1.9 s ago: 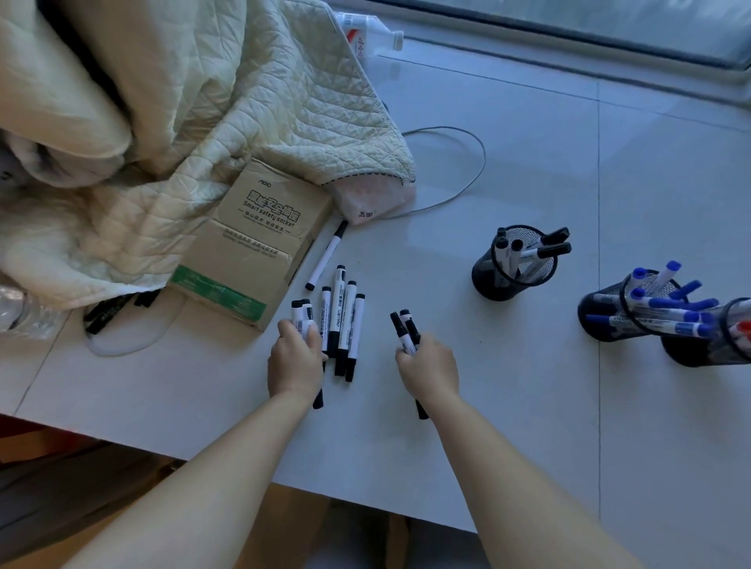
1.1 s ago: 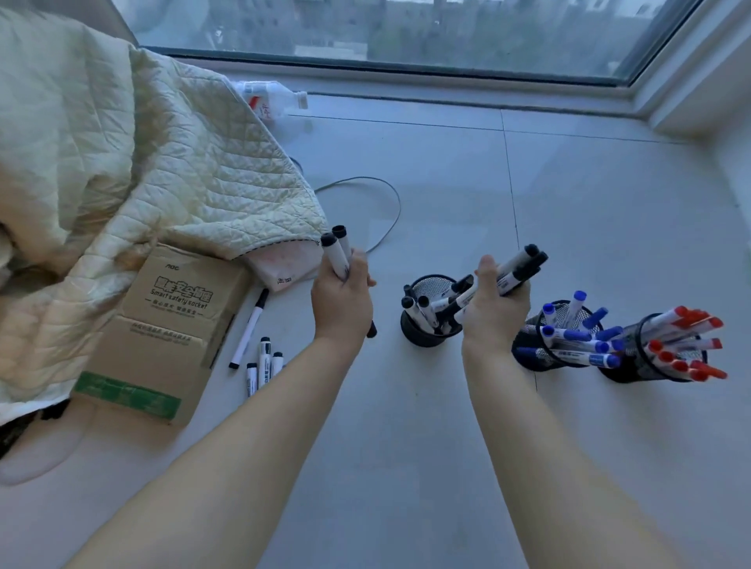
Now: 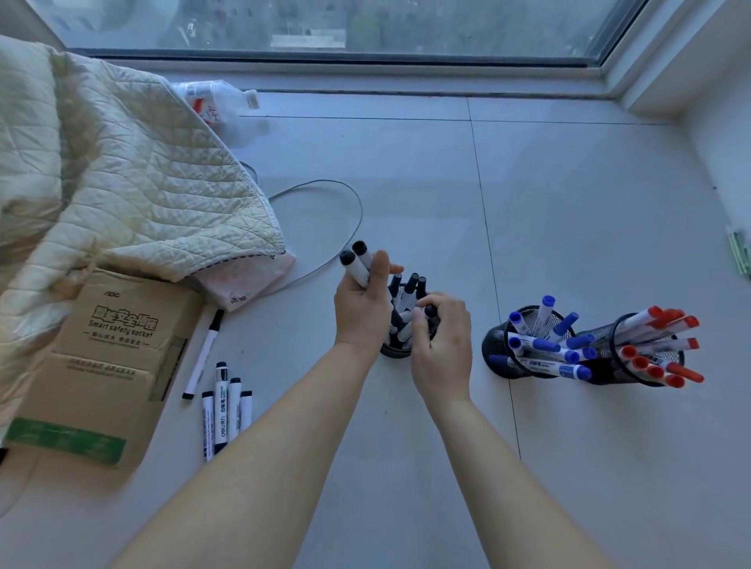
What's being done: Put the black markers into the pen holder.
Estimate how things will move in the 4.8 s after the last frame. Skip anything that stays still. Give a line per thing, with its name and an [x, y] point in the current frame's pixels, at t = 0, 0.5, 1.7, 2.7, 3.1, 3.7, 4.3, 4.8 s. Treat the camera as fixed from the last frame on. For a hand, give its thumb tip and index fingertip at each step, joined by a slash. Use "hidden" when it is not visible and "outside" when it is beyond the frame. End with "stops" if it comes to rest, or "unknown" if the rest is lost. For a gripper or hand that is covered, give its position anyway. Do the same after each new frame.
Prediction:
bunch of three black-capped markers: [216, 411] [216, 411] [216, 411] [225, 415] [223, 411] [235, 394] [283, 394] [321, 284]
pair of black-capped white markers: [239, 411] [239, 411] hidden [248, 430] [254, 426] [297, 424] [364, 451] [455, 290]
left hand: [382, 245]/[402, 270] [377, 258]/[369, 261] [266, 381]/[266, 364] [195, 384]/[199, 384] [223, 418]/[195, 399] [232, 401]/[209, 398] [281, 406]/[270, 408] [341, 276]/[328, 281]
right hand: [416, 310]/[416, 304] [420, 315]/[414, 297] [360, 373]/[354, 358] [248, 411]/[270, 407] [245, 403]/[273, 396] [300, 427]/[317, 416] [352, 425]/[369, 444] [447, 260]/[445, 280]

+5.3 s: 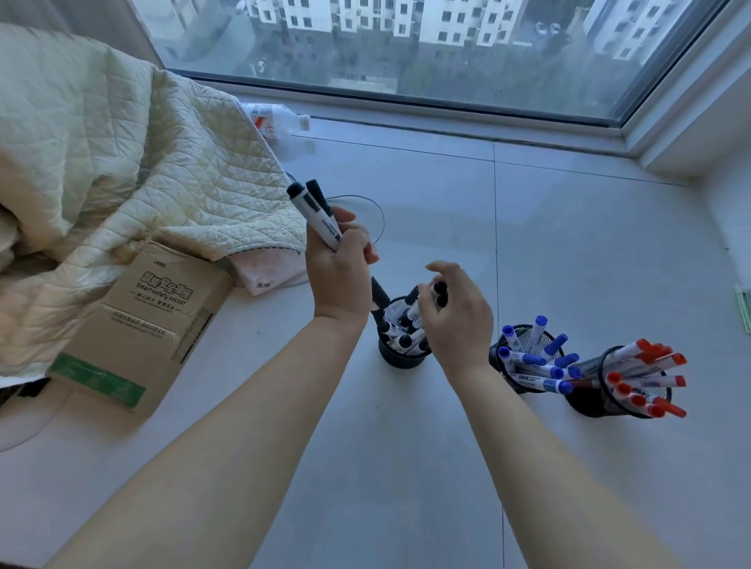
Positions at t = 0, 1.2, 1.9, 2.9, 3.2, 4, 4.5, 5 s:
bunch of three black-capped markers: [332, 235] [385, 308] [395, 356] [356, 412] hidden hidden hidden hidden
black mesh pen holder for black markers: [406, 336] [417, 363] [418, 392] [387, 428] [379, 431] stops
left hand: [356, 237]/[350, 222] [410, 289]/[415, 298] [416, 335]/[420, 335] [352, 378]/[357, 362] [358, 393]/[363, 376] [361, 421]/[360, 415] [378, 385]/[376, 373] [341, 379]/[346, 362]
right hand: [424, 283]/[428, 268] [434, 319]/[420, 312] [440, 351]/[433, 349] [418, 395]/[416, 393] [414, 407]/[414, 396] [412, 393]/[413, 382] [408, 396]/[412, 387] [418, 396]/[418, 391]

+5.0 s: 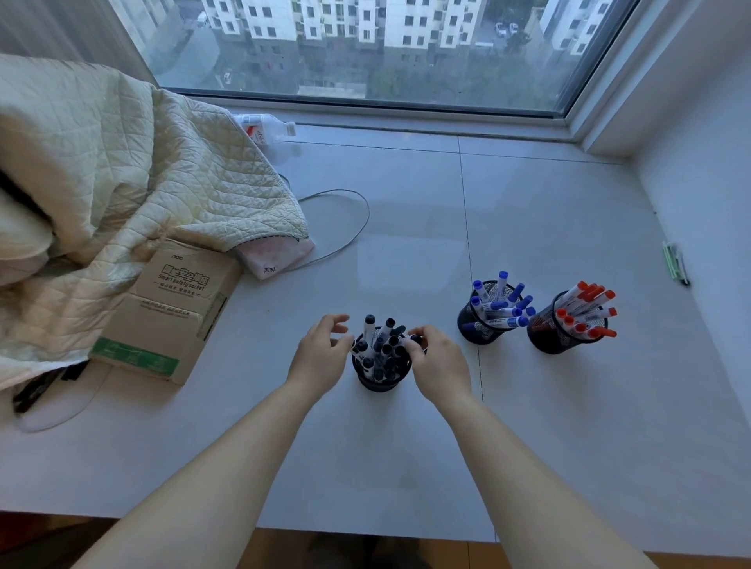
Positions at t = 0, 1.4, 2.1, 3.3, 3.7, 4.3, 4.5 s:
black-capped white marker: [356, 347] [325, 282] [291, 311] [342, 357] [352, 358] hidden hidden
black-capped white marker: [407, 343] [470, 300] [414, 335] [401, 354] hidden hidden hidden
left hand: [347, 330]/[350, 318] [305, 305]/[312, 310] [318, 318]/[323, 323] [339, 341]/[327, 337] [339, 338]/[336, 326] [369, 356]/[368, 356] [362, 355]/[352, 354]
right hand: [410, 337]/[409, 335] [425, 324]/[431, 315] [412, 333]/[413, 325] [409, 356]/[405, 346] [396, 345]/[396, 334] [398, 337]/[391, 329] [399, 338]/[399, 329]

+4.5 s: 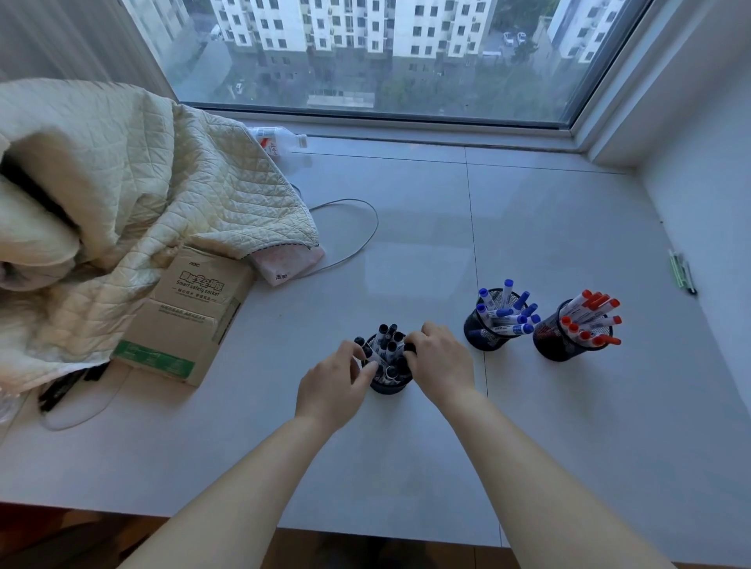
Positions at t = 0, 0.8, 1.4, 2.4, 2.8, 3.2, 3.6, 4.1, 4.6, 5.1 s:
black-capped white marker: hidden [359, 346] [320, 301] [298, 320] [299, 326] [328, 336] [351, 340] [367, 344] [381, 349] hidden
black-capped white marker: [402, 350] [443, 333] [458, 304] [418, 336] [407, 349] hidden hidden hidden hidden hidden
black-capped white marker: hidden hidden hidden hidden hidden hidden hidden [403, 337] [439, 324] [445, 310]
left hand: [371, 359]/[361, 358] [349, 328]/[348, 326] [287, 310]/[294, 315] [343, 329]/[338, 331] [322, 321]/[326, 323] [341, 336]/[334, 333] [349, 333]/[353, 331] [357, 333]/[356, 329] [370, 334]/[367, 325] [378, 347]/[390, 323]
right hand: [406, 343]/[406, 334] [473, 315]/[472, 321] [455, 323]/[443, 322] [417, 335]/[422, 325] [412, 345]/[411, 342] [407, 347]/[403, 344] [398, 335]/[393, 325] [406, 321]/[411, 320] [467, 302]/[467, 312] [480, 320]/[473, 322]

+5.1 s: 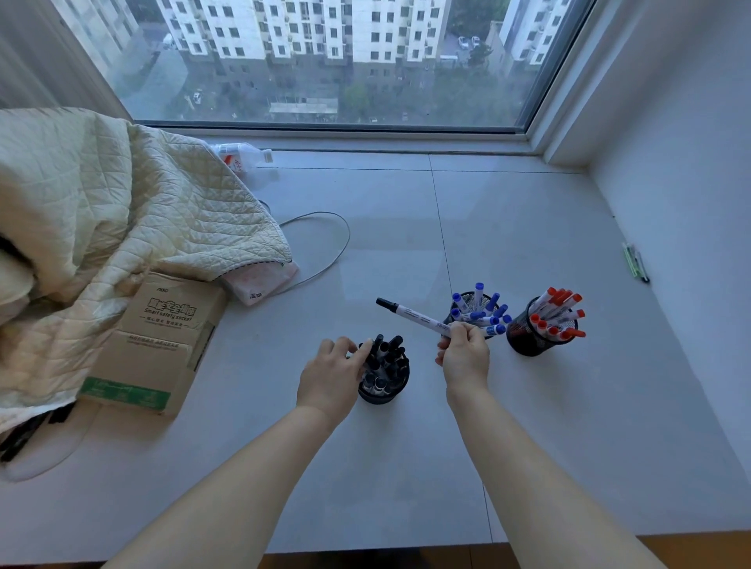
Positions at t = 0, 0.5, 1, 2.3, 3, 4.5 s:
black-capped white marker: [420, 319] [411, 316] [423, 318] [383, 364] [400, 366] hidden
black-capped white marker: hidden [354, 367] [299, 330] [308, 334] [354, 354] hidden
left hand: [358, 360]/[368, 335] [354, 355]/[349, 353] [267, 317]/[270, 328] [326, 332]/[324, 334] [353, 342]/[356, 348] [343, 349]/[350, 335]
right hand: [455, 326]/[448, 328] [419, 340]/[407, 335] [401, 346]/[399, 338] [390, 364]/[385, 359] [432, 374]/[414, 359] [401, 350]/[391, 345]

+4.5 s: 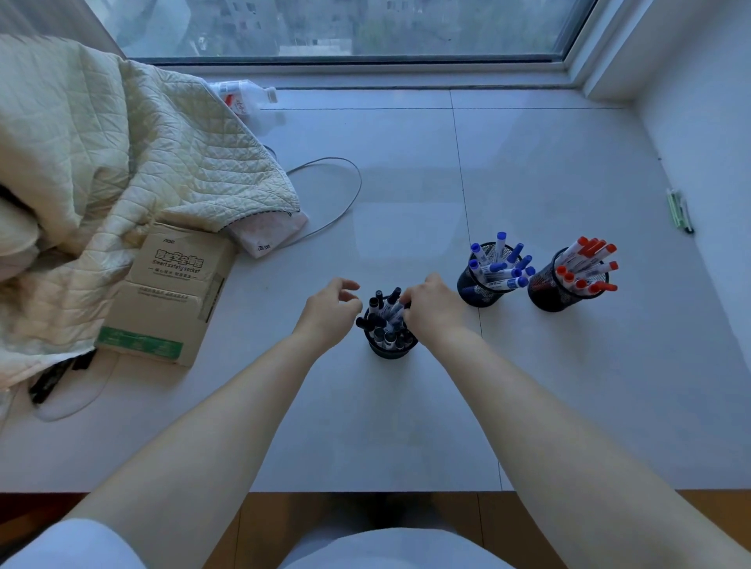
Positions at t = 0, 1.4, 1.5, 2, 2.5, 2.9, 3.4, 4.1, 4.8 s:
black-capped white marker: hidden [328, 296] [324, 300] [306, 284] [276, 323] [301, 309] [299, 312] [313, 322] [355, 332]
black-capped white marker: hidden [426, 302] [442, 293] [477, 290] [479, 307] [432, 320] [398, 332] hidden hidden
left hand: [353, 301]/[360, 287] [271, 260]/[288, 280] [261, 271]/[283, 289] [282, 311]/[295, 319] [320, 331]/[319, 326] [333, 321]/[336, 318] [316, 303]/[327, 306] [312, 313]/[324, 316] [352, 326]/[354, 323]
right hand: [415, 303]/[404, 298] [459, 290]/[459, 292] [488, 289]/[478, 288] [477, 310]/[469, 314] [440, 325]/[438, 318] [425, 322]/[424, 317] [399, 324]/[398, 323] [371, 331]/[386, 324] [480, 271]/[475, 276]

